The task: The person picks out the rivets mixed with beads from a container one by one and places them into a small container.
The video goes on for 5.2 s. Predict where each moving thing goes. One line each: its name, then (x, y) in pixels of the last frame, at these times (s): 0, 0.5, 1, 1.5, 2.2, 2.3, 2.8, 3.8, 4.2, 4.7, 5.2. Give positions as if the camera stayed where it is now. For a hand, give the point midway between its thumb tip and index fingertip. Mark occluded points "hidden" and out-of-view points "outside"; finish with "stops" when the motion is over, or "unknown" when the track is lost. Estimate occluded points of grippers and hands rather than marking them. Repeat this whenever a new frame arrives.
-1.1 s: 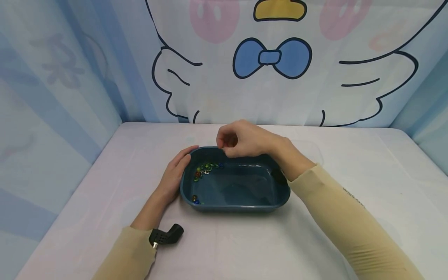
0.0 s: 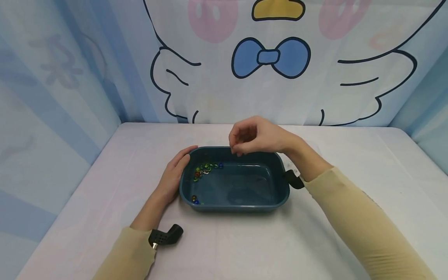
small metal rivet: (233, 149) (246, 143) (270, 144) (293, 143) (298, 150) (298, 150) hidden hidden hidden hidden hidden
right hand: (236, 149) (249, 145) (270, 145) (293, 144) (299, 150) (299, 149) (295, 144) (267, 143) (253, 140) (235, 142) (222, 146)

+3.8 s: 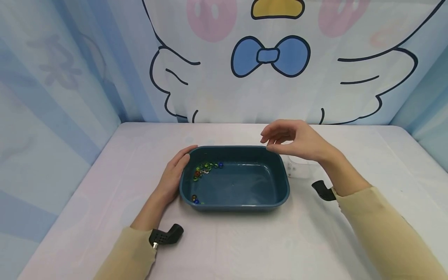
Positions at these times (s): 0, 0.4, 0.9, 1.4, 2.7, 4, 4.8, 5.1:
right hand: (267, 142) (252, 140) (234, 141) (221, 146) (209, 166) (211, 174) (214, 174) (215, 173)

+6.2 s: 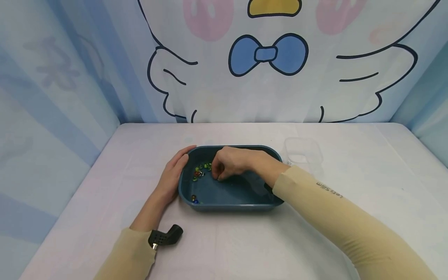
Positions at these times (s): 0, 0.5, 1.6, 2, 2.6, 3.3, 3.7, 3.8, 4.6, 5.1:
small metal rivet: (217, 179) hidden hidden hidden (215, 165) (220, 154) (230, 148) (233, 145) (254, 146) (275, 146)
right hand: (218, 179) (222, 179) (221, 175) (220, 170) (216, 165) (221, 154) (230, 149) (233, 148) (256, 147) (275, 146)

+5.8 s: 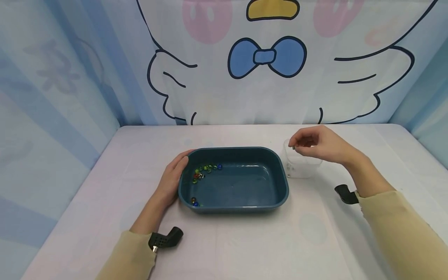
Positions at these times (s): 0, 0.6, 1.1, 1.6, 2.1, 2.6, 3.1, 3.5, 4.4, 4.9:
small metal rivet: (293, 148) (298, 172) stops
right hand: (293, 148) (294, 147) (288, 144) (279, 137) (264, 133) (246, 134) (230, 137) (218, 143) (204, 159) (203, 165)

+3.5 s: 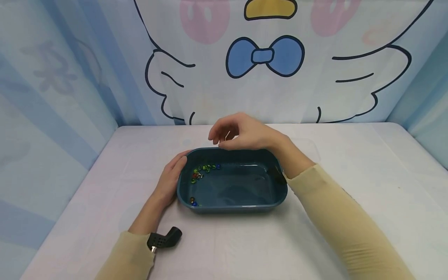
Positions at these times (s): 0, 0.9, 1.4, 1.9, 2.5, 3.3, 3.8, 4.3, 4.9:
right hand: (217, 143) (203, 159) (202, 165) (204, 169) (206, 174) (209, 178) (204, 180) (205, 183) (211, 183)

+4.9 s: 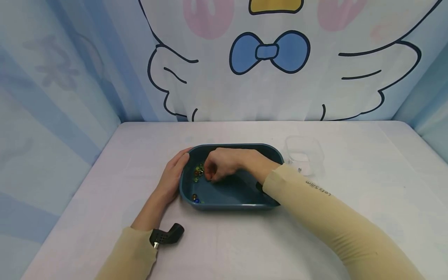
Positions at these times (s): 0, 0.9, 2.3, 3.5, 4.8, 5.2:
small metal rivet: (210, 180) hidden (208, 169) (218, 150) (242, 144) (257, 147)
right hand: (213, 180) (218, 179) (211, 168) (217, 151) (244, 146) (258, 149)

